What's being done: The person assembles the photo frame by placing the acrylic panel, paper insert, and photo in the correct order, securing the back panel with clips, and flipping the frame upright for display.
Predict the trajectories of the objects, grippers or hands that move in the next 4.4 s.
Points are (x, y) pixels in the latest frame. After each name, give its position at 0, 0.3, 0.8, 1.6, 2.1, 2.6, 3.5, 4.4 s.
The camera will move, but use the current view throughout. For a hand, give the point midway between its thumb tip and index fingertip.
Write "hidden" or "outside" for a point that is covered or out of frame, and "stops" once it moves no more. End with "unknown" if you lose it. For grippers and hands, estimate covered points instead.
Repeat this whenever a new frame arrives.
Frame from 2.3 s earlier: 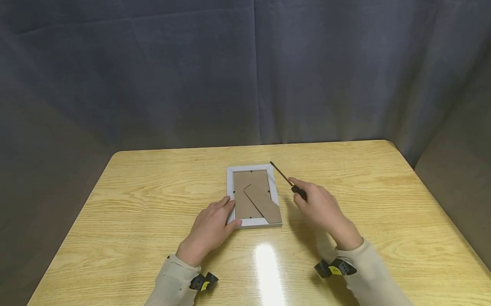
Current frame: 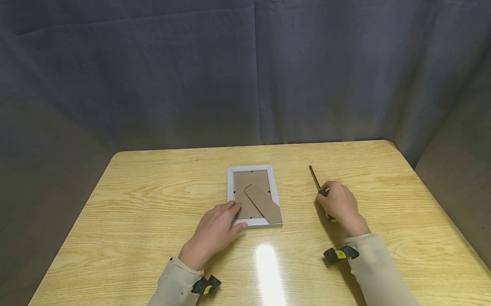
left hand: (245, 210) (245, 210) (245, 210) (245, 206) (246, 200) (240, 193) (243, 197) (243, 198)
right hand: (317, 191) (317, 192) (317, 190) (315, 178) (300, 179) (284, 186) (264, 198) (267, 199)

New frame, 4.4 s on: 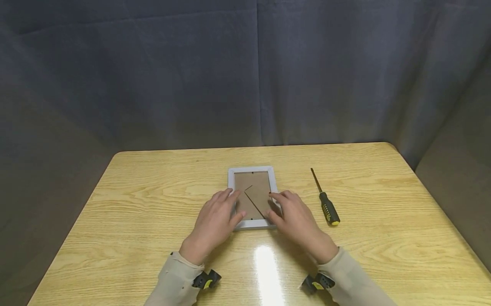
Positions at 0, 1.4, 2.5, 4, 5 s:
gray photo frame: (254, 197) (254, 190) (251, 178) (267, 182) (262, 186)
left hand: (244, 199) (236, 190) (236, 184) (271, 203) (235, 178)
right hand: (267, 200) (271, 202) (268, 194) (273, 179) (281, 178)

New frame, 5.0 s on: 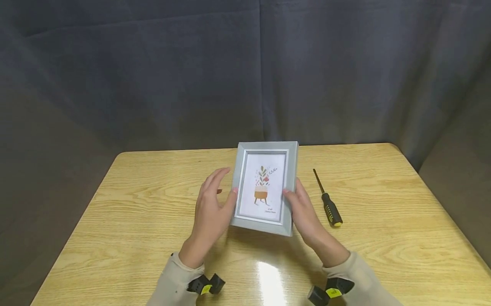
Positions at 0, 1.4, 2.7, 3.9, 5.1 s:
gray photo frame: (264, 187) (253, 179) (253, 194) (253, 201) (253, 201)
left hand: (237, 178) (229, 178) (232, 191) (231, 198) (233, 197)
right hand: (283, 178) (280, 182) (275, 196) stops

